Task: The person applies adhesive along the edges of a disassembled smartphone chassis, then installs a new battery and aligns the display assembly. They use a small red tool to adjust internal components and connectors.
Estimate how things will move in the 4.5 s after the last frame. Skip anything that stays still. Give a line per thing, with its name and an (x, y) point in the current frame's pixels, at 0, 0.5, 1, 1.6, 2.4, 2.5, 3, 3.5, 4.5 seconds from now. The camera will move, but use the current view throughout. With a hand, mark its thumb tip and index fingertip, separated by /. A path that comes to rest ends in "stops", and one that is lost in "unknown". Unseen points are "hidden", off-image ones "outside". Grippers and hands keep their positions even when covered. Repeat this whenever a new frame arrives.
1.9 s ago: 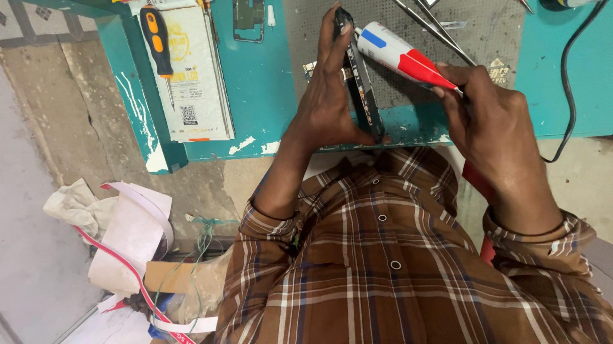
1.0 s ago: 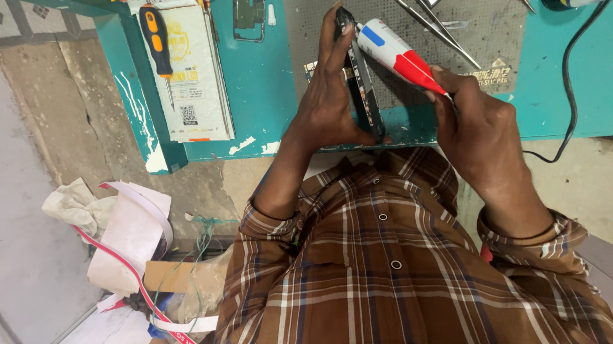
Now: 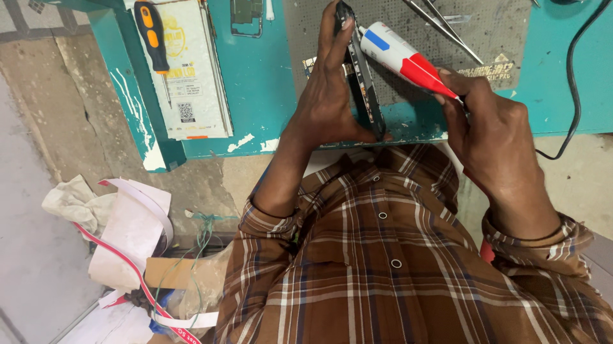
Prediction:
red and white glue tube: (402, 58) (404, 65) (405, 71) (409, 85) (406, 82) (406, 83) (405, 86) (405, 88) (409, 97)
right hand: (443, 98)/(448, 76) (444, 103)/(453, 85) (446, 109)/(451, 90) (451, 126)/(460, 109) (444, 120)/(454, 103) (445, 120)/(454, 106) (447, 124)/(455, 111) (447, 128)/(453, 115) (456, 138)/(461, 120)

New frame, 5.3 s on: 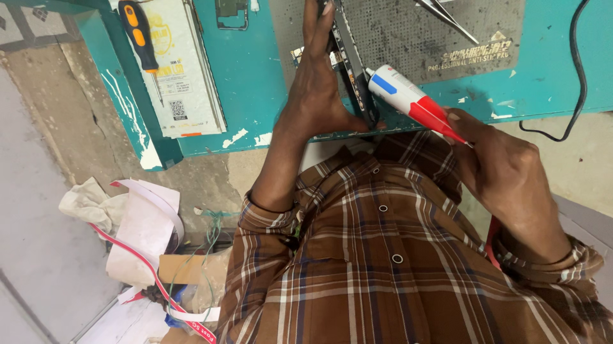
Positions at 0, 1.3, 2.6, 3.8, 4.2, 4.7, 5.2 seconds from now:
smartphone chassis: (349, 59) (343, 58) (336, 59) (329, 58) (328, 57) (317, 51) (303, 37)
red and white glue tube: (411, 101) (409, 114) (410, 126) (415, 129) (414, 132) (452, 129) (471, 104)
left hand: (385, 133)/(327, 15) (379, 128)/(315, 5) (373, 125)/(306, 3) (361, 120)/(297, 6) (360, 120)/(294, 6) (362, 119)/(296, 11) (349, 66)/(261, 22)
right hand: (465, 143)/(461, 118) (463, 161)/(463, 137) (460, 167)/(453, 144) (468, 157)/(463, 142) (475, 162)/(468, 143) (504, 141)/(513, 134) (524, 121)/(525, 119)

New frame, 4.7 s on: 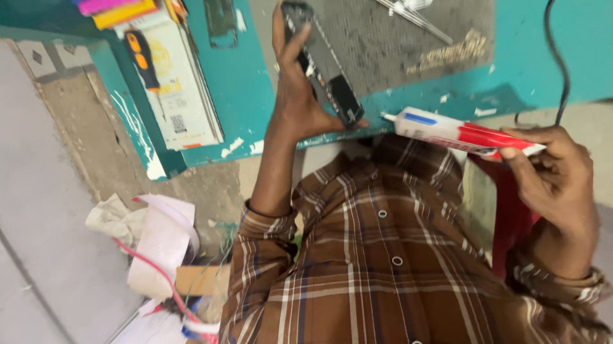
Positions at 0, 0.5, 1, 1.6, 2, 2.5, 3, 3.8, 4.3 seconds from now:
smartphone chassis: (323, 65) (310, 52) (328, 56) (314, 67) (316, 68) (316, 68) (316, 69) (317, 71) (313, 74)
red and white glue tube: (457, 136) (474, 111) (491, 100) (458, 85) (430, 67) (420, 65) (418, 64) (419, 65) (418, 70)
left hand: (367, 127)/(302, 29) (354, 78)/(271, 41) (295, 98)/outside (306, 107)/outside (310, 108)/outside (311, 108)/outside (311, 108)/outside (313, 111)/outside (316, 116)/outside
right hand: (510, 146)/(518, 139) (528, 126)/(530, 125) (545, 120)/(546, 116) (502, 106)/(511, 97) (470, 97)/(480, 85) (458, 91)/(470, 82) (459, 97)/(471, 83) (454, 88)/(467, 82) (461, 102)/(470, 89)

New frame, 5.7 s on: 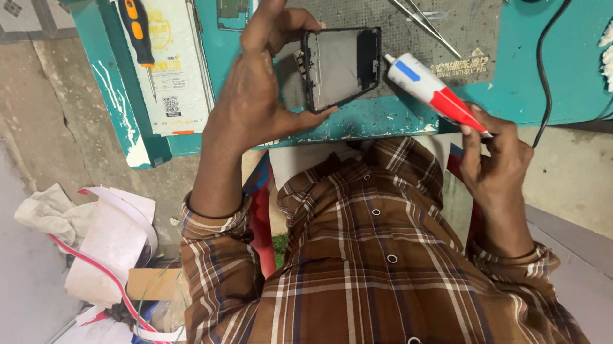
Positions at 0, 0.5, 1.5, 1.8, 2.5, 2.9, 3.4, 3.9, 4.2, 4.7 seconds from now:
smartphone chassis: (341, 68) (344, 68) (343, 69) (343, 70) (343, 70) (341, 70) (342, 91) (339, 44) stops
red and white glue tube: (432, 93) (435, 114) (428, 113) (428, 115) (428, 119) (431, 124) (504, 100) (479, 93) (385, 121) (282, 137)
left hand: (337, 101)/outside (338, 105)/outside (340, 108)/(285, 14) (340, 108)/(285, 15) (337, 110)/(287, 12) (333, 109)/(280, 10) (330, 133)/(250, 80) (315, 82)/outside (369, 147)/(336, 85) (301, 141)/(293, 113)
right hand: (470, 126)/(479, 111) (473, 147)/(483, 137) (465, 139)/(477, 138) (463, 139)/(476, 136) (465, 146)/(476, 145) (475, 158)/(483, 151) (544, 131)/(529, 132) (510, 127)/(493, 110) (408, 149)/(399, 132) (266, 4)/outside

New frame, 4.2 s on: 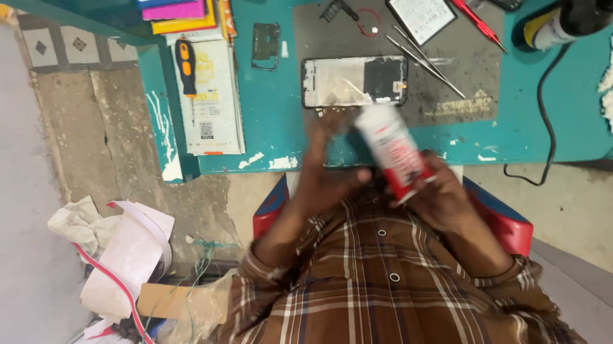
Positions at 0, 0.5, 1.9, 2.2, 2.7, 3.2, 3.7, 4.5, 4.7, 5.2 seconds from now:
red and white glue tube: (393, 150) (290, 164) (404, 172) (402, 174) (398, 175) (395, 174) (395, 181) (377, 180) (371, 168) (345, 110)
small white glue cap: (284, 50) (284, 50) (455, 86) (447, 92) (441, 96) (438, 94) (431, 104) (412, 117) (400, 120) (377, 72)
left hand: (376, 173)/(347, 118) (314, 164)/(309, 140) (413, 192)/(423, 156) (413, 195)/(421, 157) (411, 196)/(420, 158) (407, 194)/(419, 155) (404, 194)/(419, 164) (387, 186)/(408, 169) (386, 180)/(391, 150) (344, 127)/(334, 91)
right hand: (414, 177)/(406, 161) (291, 49)/(298, 32) (462, 88)/(471, 80) (450, 93)/(463, 87) (447, 96)/(456, 92) (444, 94)/(452, 88) (437, 107)/(443, 96) (406, 124)/(415, 114) (409, 116)/(406, 111) (418, 98)/(422, 82)

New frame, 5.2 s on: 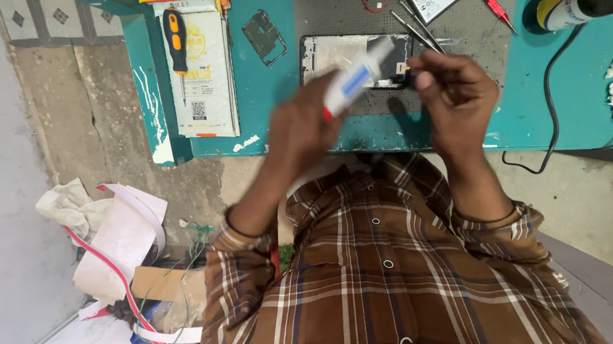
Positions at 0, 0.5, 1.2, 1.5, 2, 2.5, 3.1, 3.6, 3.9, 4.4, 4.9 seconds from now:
smartphone chassis: (355, 61) (355, 61) (364, 61) (371, 50) (343, 48) (321, 54) (347, 78) (376, 103) (380, 111) (388, 110) (394, 124)
red and white glue tube: (349, 88) (313, 59) (268, 21) stops
phone motherboard: (333, 94) (333, 94) (333, 94) (333, 94) (333, 94) (344, 78) (439, 68) (439, 59) (426, 59) (458, 62) (389, 102)
left hand: (344, 108)/(336, 69) (290, 15)/outside (346, 91)/(370, 11) (355, 85)/outside (334, 71)/outside (316, 70)/outside (313, 85)/(375, 54) (338, 110)/(407, 94) (342, 118)/(408, 105) (369, 151)/(396, 92) (371, 141)/(406, 91)
right hand: (422, 78)/(427, 61) (465, 119)/(475, 109) (452, 117)/(462, 107) (444, 111)/(455, 97) (325, 116)/(375, 52) (327, 98)/(364, 42) (456, 69)/(471, 45) (456, 52)/(483, 43) (451, 42)/(452, 40) (478, 64)/(494, 59) (392, 97)/(412, 64)

